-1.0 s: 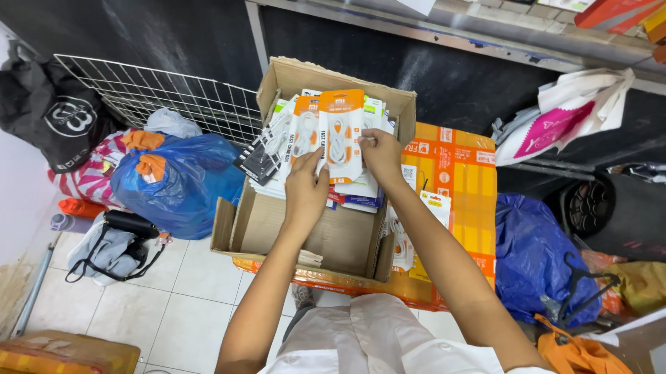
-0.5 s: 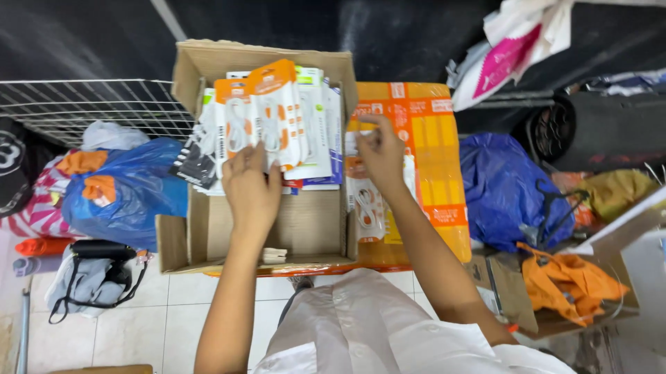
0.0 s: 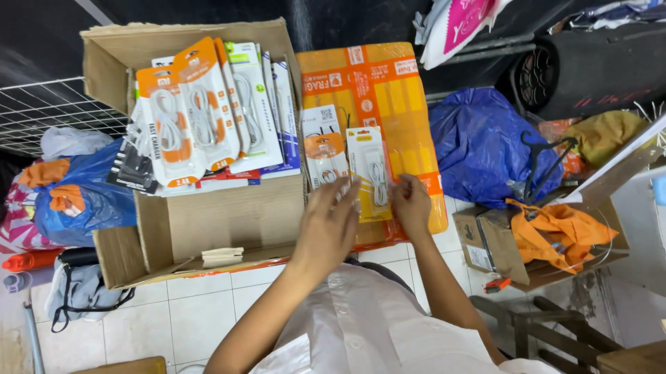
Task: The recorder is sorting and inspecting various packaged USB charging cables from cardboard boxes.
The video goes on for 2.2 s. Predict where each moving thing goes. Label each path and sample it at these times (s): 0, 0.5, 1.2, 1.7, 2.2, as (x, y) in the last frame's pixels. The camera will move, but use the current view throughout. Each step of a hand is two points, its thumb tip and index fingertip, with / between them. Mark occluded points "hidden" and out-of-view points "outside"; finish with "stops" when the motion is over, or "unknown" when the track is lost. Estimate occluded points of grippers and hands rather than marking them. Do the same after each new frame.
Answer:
white and yellow cable package card: (368, 172) (370, 171) (383, 170) (395, 155) (359, 148)
clear plastic blister with white cable: (378, 180) (384, 178) (420, 175) (427, 177) (388, 184)
left hand: (354, 212)/(358, 182) (378, 226)/(371, 198) (374, 195)/(364, 163) (383, 171)/(378, 169) (368, 193)/(351, 175)
right hand: (398, 187)/(403, 177) (391, 185)/(395, 184) (416, 188)/(416, 190) (419, 191)/(421, 193) (395, 195)/(398, 193)

